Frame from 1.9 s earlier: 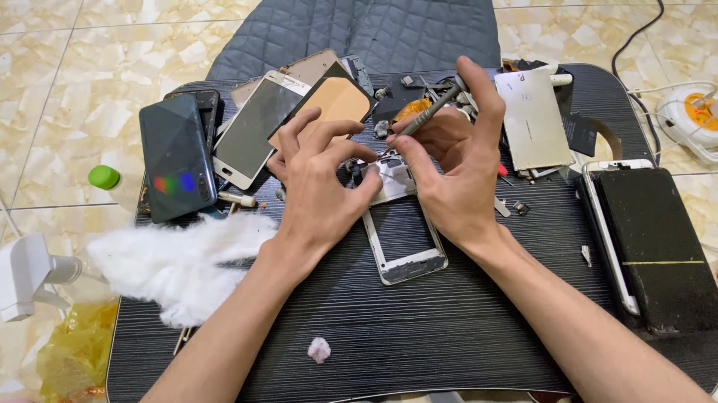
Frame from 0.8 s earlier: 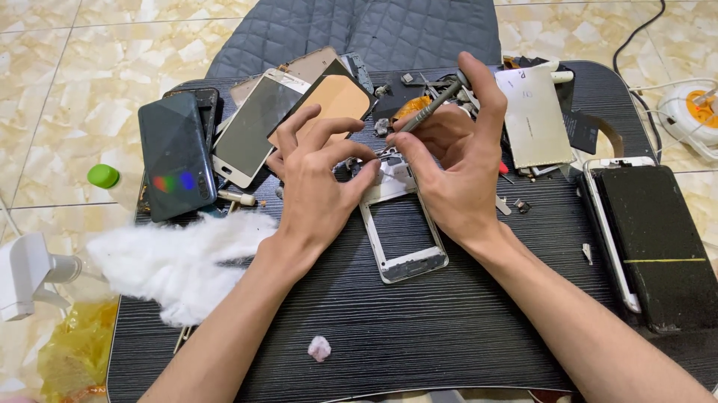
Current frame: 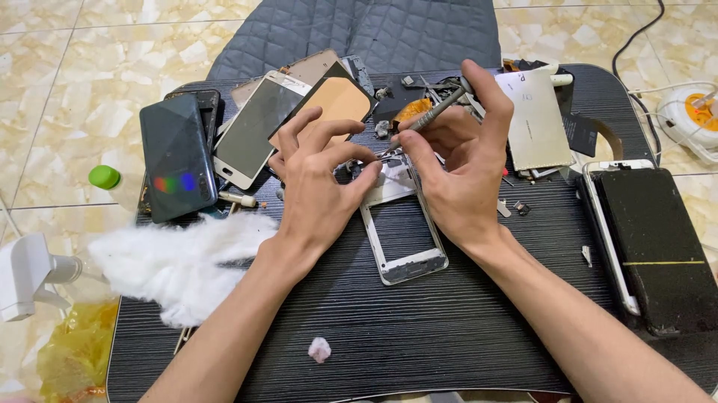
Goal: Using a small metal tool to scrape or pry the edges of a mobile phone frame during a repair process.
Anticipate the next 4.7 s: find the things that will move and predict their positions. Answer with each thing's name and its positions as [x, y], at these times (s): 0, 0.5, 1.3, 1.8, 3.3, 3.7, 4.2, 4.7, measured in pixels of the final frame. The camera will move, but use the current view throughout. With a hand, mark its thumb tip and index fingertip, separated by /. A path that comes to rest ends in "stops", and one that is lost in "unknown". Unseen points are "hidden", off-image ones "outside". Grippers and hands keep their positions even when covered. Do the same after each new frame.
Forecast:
gray metal precision screwdriver: [429, 115] [427, 116] [426, 116] [430, 116] [412, 122] [414, 123] [412, 124] [424, 118]
left hand: [377, 163]/[375, 168] [375, 164]/[375, 169] [376, 164]/[376, 169] [374, 163]/[376, 162] [361, 157]/[366, 157] [361, 157]/[365, 157] [361, 157]/[364, 158] [387, 169]/[375, 172]
right hand: [403, 131]/[463, 69] [401, 133]/[461, 68] [400, 135]/[458, 67] [402, 133]/[464, 67] [390, 140]/[436, 72] [393, 142]/[437, 71] [391, 143]/[434, 73] [398, 134]/[458, 66]

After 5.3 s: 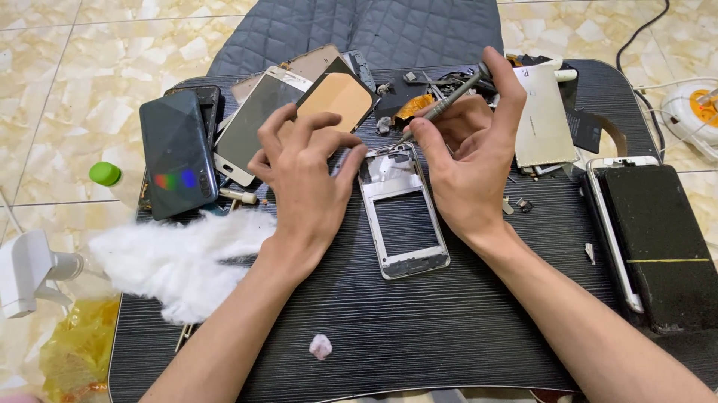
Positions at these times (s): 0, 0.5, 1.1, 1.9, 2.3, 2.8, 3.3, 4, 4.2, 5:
gray metal precision screwdriver: [443, 104] [443, 103] [428, 109] [426, 110] [426, 109] [422, 112] [427, 110] [428, 111] [429, 113] [422, 116]
left hand: [364, 147]/[359, 146] [355, 144]/[359, 137] [327, 157]/[336, 142] [355, 140]/[355, 140] [356, 140]/[357, 140] [364, 139]/[359, 132] [354, 140]/[353, 135] [365, 141]/[363, 137] [368, 145]/[361, 144] [369, 148]/[362, 145]
right hand: [416, 117]/[484, 52] [418, 116]/[482, 53] [424, 110]/[460, 77] [429, 110]/[458, 79] [428, 109]/[456, 83] [418, 116]/[454, 86] [426, 112]/[458, 84] [425, 111]/[466, 75] [423, 115]/[465, 77] [418, 118]/[459, 79]

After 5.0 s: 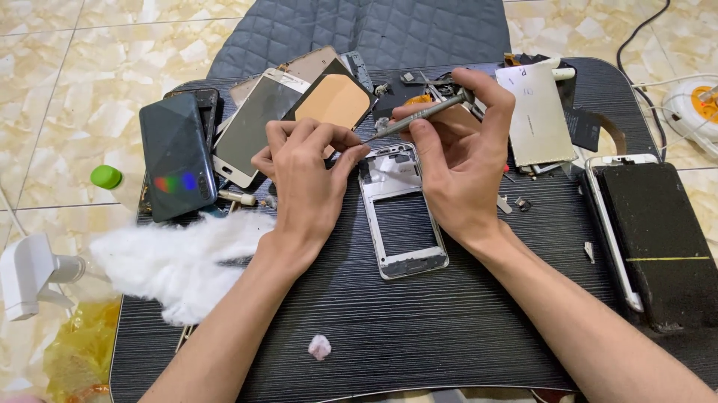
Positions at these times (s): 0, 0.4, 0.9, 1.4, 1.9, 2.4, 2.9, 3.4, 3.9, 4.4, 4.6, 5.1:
gray metal precision screwdriver: [417, 116] [414, 118] [407, 126] [441, 110] [425, 139] [403, 156] [390, 164] [388, 156] [389, 162] [375, 163] stops
right hand: [413, 119]/[453, 80] [400, 131]/[446, 78] [392, 139]/[427, 84] [425, 119]/[478, 63] [410, 151]/[454, 82] [390, 173]/[420, 104] [379, 179]/[399, 126] [368, 174]/[390, 118] [367, 178]/[396, 126] [363, 184]/[374, 139] [359, 181]/[377, 135] [356, 179]/[371, 131]

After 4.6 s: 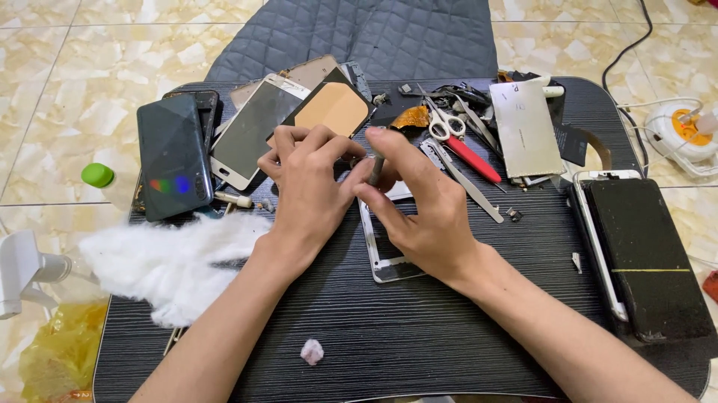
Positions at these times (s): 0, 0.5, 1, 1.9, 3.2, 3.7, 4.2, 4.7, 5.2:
right hand: [359, 186]/[379, 140] [356, 183]/[373, 136] [351, 180]/[364, 135] [361, 181]/[378, 138] [372, 179]/[389, 119] [368, 183]/[384, 123] [370, 179]/[383, 124] [362, 180]/[373, 130] [364, 175]/[375, 126]

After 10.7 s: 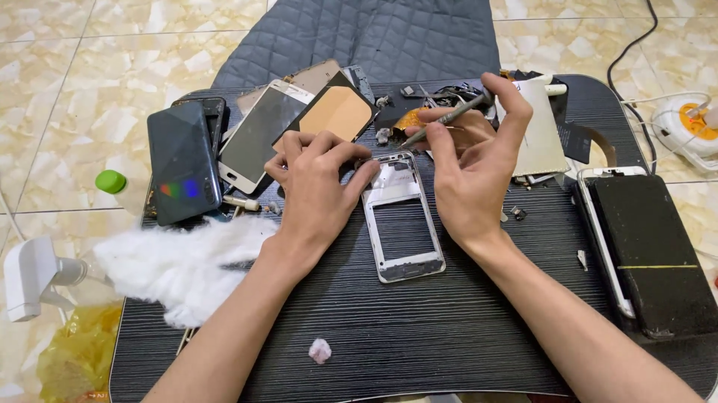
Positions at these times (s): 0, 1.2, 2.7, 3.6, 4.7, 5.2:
gray metal precision screwdriver: [444, 120] [418, 132] [419, 133] [413, 133] [452, 128] [443, 135]
silver hollow phone frame: [402, 217] [404, 219] [404, 219] [403, 218] [392, 206] [390, 204]
right hand: [431, 122]/[478, 83] [414, 138]/[450, 113] [416, 135]/[450, 105] [402, 143]/[436, 94] [443, 131]/[486, 79] [434, 138]/[468, 85]

